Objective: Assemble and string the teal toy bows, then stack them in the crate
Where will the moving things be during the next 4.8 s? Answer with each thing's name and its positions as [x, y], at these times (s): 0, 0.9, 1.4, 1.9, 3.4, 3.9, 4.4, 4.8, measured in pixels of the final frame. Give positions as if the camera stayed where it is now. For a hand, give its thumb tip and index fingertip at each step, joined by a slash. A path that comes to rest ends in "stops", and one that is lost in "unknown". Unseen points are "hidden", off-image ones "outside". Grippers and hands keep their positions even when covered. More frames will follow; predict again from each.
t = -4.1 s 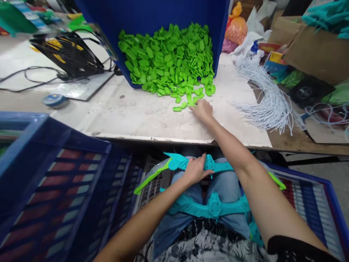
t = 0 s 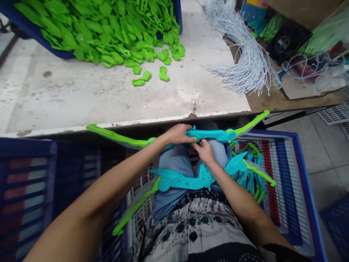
teal toy bow with green tips: [204, 178] [204, 178] [204, 176] hidden [202, 171] [204, 176] [207, 170] [209, 169]
small green plastic cap: [164, 77] [164, 77] [165, 78] [191, 142] hidden hidden hidden hidden
small green plastic cap: [163, 70] [163, 70] [163, 70] [163, 70] [163, 70] [163, 70] [190, 127] [211, 174]
left hand: [196, 140]/[190, 136] [192, 153]/[198, 145] [206, 173]/[203, 169] unknown
right hand: [191, 143]/[196, 143] [205, 174]/[203, 165] [166, 80]/[169, 79] [194, 140]/[191, 137] [201, 179]/[200, 163] [174, 83]/[175, 84] unknown

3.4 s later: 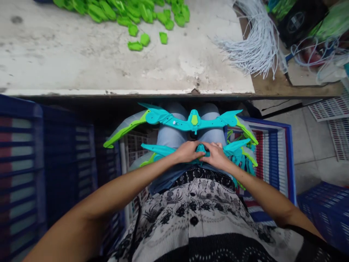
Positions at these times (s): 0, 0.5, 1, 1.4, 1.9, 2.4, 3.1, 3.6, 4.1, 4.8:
teal toy bow with green tips: [201, 151] [202, 156] [206, 149] [208, 148] [207, 148] [207, 148] [206, 150] [194, 147] [197, 151] [197, 151]
small green plastic cap: [195, 120] [195, 120] [195, 120] [195, 120] [195, 120] [195, 120] [195, 120] [195, 120] [193, 119] [186, 118]
small green plastic cap: [164, 38] [164, 38] [191, 106] [210, 154] [207, 155] [206, 155] [205, 154] [193, 145] [196, 151] [196, 151]
left hand: [204, 154]/[201, 149] [202, 164]/[205, 147] [204, 156]/[201, 151] [211, 147]/[204, 149] [213, 149]/[204, 151] [212, 152]/[201, 150] [209, 153]/[202, 152] [188, 154]/[199, 149] [201, 134]/[201, 121] [239, 162]/[236, 161]
right hand: [199, 159]/[198, 145] [177, 52]/[178, 55] unknown

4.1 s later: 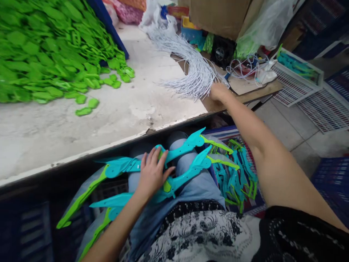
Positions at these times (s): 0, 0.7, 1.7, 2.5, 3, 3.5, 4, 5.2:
small green plastic cap: [160, 154] [153, 155] stops
white string: hidden [226, 119] [221, 137] [219, 183] [202, 191] [180, 201] stops
white string: hidden [229, 115] [226, 115] [229, 123] [232, 118] [235, 114] [239, 118] [241, 124]
left hand: [171, 166]/[168, 153] [215, 182]/[215, 181] [239, 176]/[237, 176] [210, 188]/[207, 195] unknown

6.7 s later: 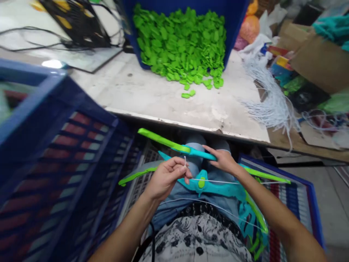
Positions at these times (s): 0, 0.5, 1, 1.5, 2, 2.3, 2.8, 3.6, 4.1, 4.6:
teal toy bow with green tips: [210, 156] [211, 156] [210, 158] [206, 173] [189, 184] [178, 194] [158, 213] [143, 230] [171, 208] [177, 207]
small green plastic cap: hidden hidden hidden hidden [201, 175] [194, 180] [185, 192] [184, 194] [197, 185] [202, 183]
white string: [229, 182] [208, 166] [211, 167] [208, 176] [202, 189] [192, 173] [157, 160] [146, 141] [162, 157] [159, 152]
left hand: [189, 167]/[187, 166] [157, 128]/[158, 130] [157, 123]/[158, 125] [150, 137]/[149, 134] [148, 141]/[148, 139] [146, 143]/[155, 141] [127, 142]/[132, 143] [135, 143]/[138, 145] [148, 143]/[151, 144] [150, 150]/[157, 151]
right hand: [209, 160]/[201, 147] [211, 160]/[204, 150] [211, 161]/[203, 150] [195, 150]/[190, 142] [143, 132]/[148, 137] [163, 78]/[166, 83] [140, 144]/[141, 145] [140, 144]/[134, 145] [150, 142]/[149, 145] [152, 150]/[149, 153]

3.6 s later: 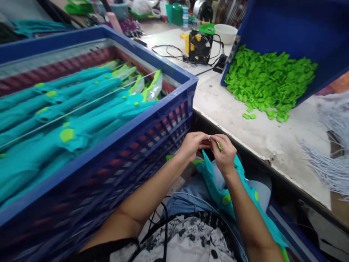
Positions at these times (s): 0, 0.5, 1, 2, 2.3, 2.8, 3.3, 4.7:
teal toy bow with green tips: [252, 198] [255, 197] [257, 200] [252, 203] [254, 206] stops
teal toy bow with green tips: [226, 200] [226, 200] [226, 200] [226, 200] [231, 201] [230, 231] [234, 239] [230, 238]
small green plastic cap: [256, 196] [257, 197] [259, 198] [254, 201] stops
white string: [207, 204] [207, 204] [207, 204] [210, 211] [207, 226] [217, 253] [199, 230] [202, 231]
white string: [210, 138] [212, 157] [211, 151] [211, 162] [211, 165] stops
left hand: [211, 137]/[210, 139] [214, 141]/[213, 142] [210, 147]/[212, 150] [184, 196]/[185, 199] [187, 195]/[178, 208] [197, 196]/[200, 190] [185, 163]/[186, 161] [190, 158]/[189, 154]
right hand: [213, 140]/[208, 138] [216, 141]/[213, 143] [214, 147]/[209, 149] [198, 151]/[195, 153] [190, 159]/[185, 151] [185, 179]/[181, 163] [193, 182]/[190, 165] [193, 153]/[191, 155]

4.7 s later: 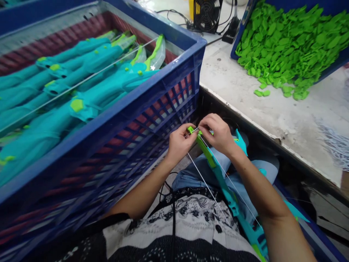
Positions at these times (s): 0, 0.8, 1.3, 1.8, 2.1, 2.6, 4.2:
teal toy bow with green tips: [262, 175] [262, 175] [262, 175] [262, 175] [262, 175] [262, 175] [270, 190]
teal toy bow with green tips: [233, 205] [239, 212] [236, 200] [235, 197] [237, 200] [232, 201] [239, 192]
white string: [210, 191] [224, 177] [229, 179] [236, 183] [233, 189] [220, 192] [275, 174]
white string: [284, 198] hidden hidden hidden hidden hidden [293, 176]
left hand: [197, 132]/[196, 130] [199, 122]/[201, 127] [200, 122]/[196, 123] [200, 122]/[198, 125] [205, 130]/[204, 129] [197, 132]/[199, 131] [234, 169]/[249, 162]
right hand: [200, 126]/[198, 129] [208, 123]/[204, 126] [202, 123]/[197, 126] [202, 124]/[195, 124] [203, 124]/[201, 131] [203, 131]/[200, 134] [245, 174]/[241, 171]

